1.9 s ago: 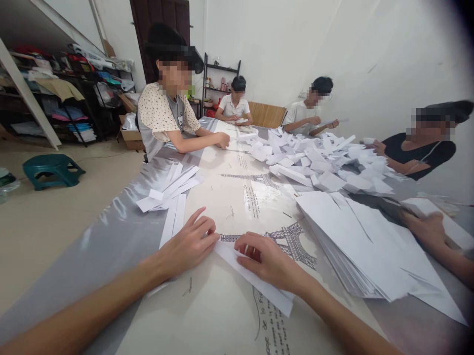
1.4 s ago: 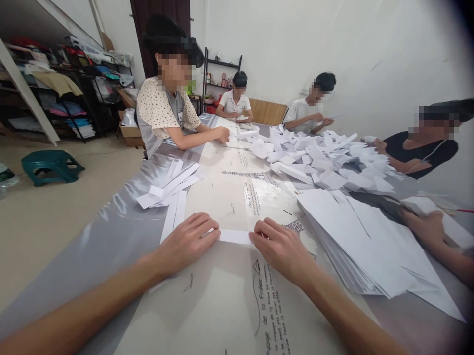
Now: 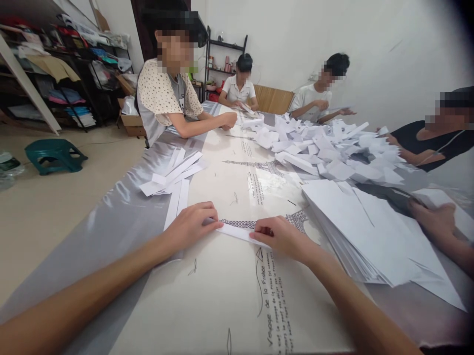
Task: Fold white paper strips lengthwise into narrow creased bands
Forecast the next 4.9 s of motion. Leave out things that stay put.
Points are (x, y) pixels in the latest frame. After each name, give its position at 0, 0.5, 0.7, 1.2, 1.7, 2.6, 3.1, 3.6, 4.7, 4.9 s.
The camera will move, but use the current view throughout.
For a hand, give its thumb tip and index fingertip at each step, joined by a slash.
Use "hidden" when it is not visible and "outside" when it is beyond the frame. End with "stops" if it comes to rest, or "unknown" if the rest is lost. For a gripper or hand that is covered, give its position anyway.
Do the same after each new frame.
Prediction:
folded white paper strip: (236, 233) (236, 232) (236, 233) (231, 230) (225, 229) (227, 228) (233, 249) (230, 247) stops
left hand: (221, 222)/(211, 228) (221, 220)/(218, 225) (222, 219)/(219, 225) (221, 217)/(219, 226) (210, 216)/(209, 221) (226, 249)/(225, 224) (216, 217)/(220, 216) (219, 222)/(218, 201) (230, 245)/(226, 217) (230, 245)/(225, 217)
right hand: (253, 235)/(267, 243) (254, 233)/(270, 241) (253, 233)/(270, 240) (256, 235)/(237, 234) (254, 243)/(232, 241) (239, 247)/(228, 242) (235, 257)/(223, 244) (235, 254)/(220, 234) (233, 261)/(224, 233) (232, 266)/(221, 237)

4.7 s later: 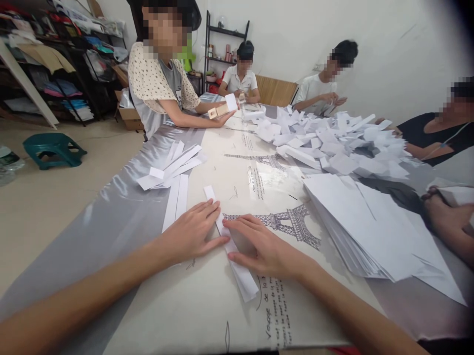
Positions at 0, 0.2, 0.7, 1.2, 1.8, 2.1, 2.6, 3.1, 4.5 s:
folded white paper strip: (227, 238) (228, 240) (228, 241) (228, 242) (228, 238) (227, 231) (222, 230) (224, 231) (226, 232)
left hand: (229, 240)/(225, 211) (229, 239)/(224, 211) (229, 238)/(224, 212) (229, 238)/(223, 211) (235, 245)/(224, 211) (234, 238)/(222, 210) (229, 229)/(229, 232) (232, 227)/(230, 232) (233, 233)/(241, 211)
right hand: (231, 256)/(222, 227) (230, 260)/(219, 231) (231, 262)/(219, 235) (232, 262)/(221, 235) (234, 274)/(222, 233) (238, 262)/(227, 224) (249, 253)/(262, 257) (252, 257)/(262, 262) (273, 292)/(248, 272)

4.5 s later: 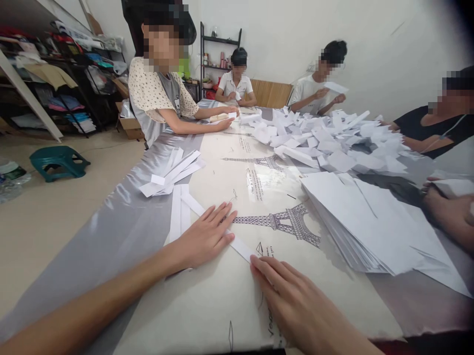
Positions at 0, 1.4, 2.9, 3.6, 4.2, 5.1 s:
folded white paper strip: (226, 235) (215, 229) (228, 214) (228, 227) (230, 227) (230, 220)
left hand: (233, 235)/(240, 213) (229, 230)/(236, 215) (212, 217)/(221, 217) (217, 225)/(223, 233) (222, 230)/(229, 236) (220, 222)/(220, 234)
right hand: (274, 291)/(249, 273) (247, 262)/(242, 271) (252, 218)/(245, 221) (249, 228)/(242, 230) (247, 230)/(241, 231) (260, 210)/(258, 215)

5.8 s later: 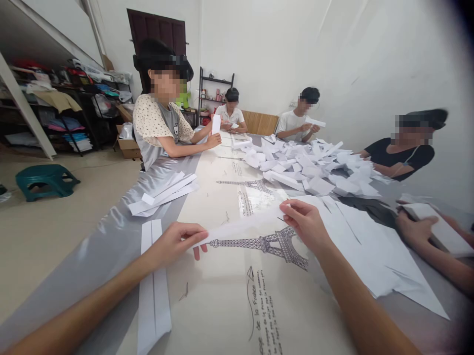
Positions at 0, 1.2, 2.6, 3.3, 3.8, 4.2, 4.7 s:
folded white paper strip: (237, 227) (227, 219) (235, 226) (241, 224) (233, 234) (227, 243) (212, 262)
folded white paper strip: (153, 277) (153, 277) (153, 277) (153, 277) (154, 277) (178, 265) (181, 263)
left hand: (208, 233)/(206, 249) (192, 220)/(195, 218) (194, 231)/(194, 233) (225, 257)/(220, 258) (163, 239)/(170, 245) (186, 232)/(197, 223) (200, 233)/(203, 219)
right hand: (281, 206)/(281, 211) (269, 219)/(264, 215) (262, 225)/(260, 224) (236, 231)/(234, 227) (236, 245)/(243, 207) (229, 253)/(215, 242) (209, 285)/(200, 261)

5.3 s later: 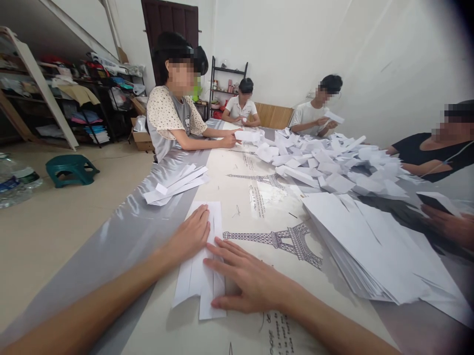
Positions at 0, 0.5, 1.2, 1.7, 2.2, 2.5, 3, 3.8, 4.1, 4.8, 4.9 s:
folded white paper strip: (213, 255) (213, 255) (210, 244) (211, 243) stops
right hand: (214, 311)/(205, 263) (216, 321)/(208, 279) (216, 289)/(200, 283) (207, 282)/(201, 277) (211, 279)/(206, 284) (215, 292)/(207, 290) (215, 287)/(195, 284) (215, 282)/(195, 286) (213, 285)/(195, 287) (209, 289)/(204, 284) (207, 287)/(206, 286)

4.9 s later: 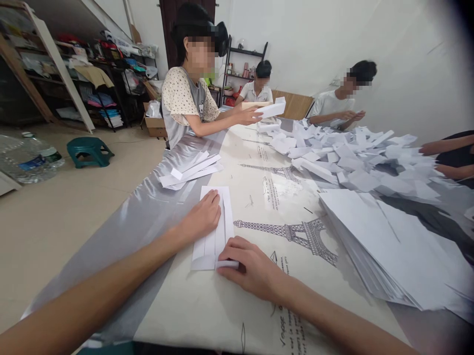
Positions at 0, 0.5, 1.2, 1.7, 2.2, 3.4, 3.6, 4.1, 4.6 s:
right hand: (221, 269)/(219, 268) (221, 265)/(220, 268) (218, 268)/(217, 271) (219, 269)/(218, 272) (218, 268)/(217, 270) (220, 264)/(220, 266) (221, 264)/(220, 265) (222, 264)/(220, 268) (234, 286)/(218, 272)

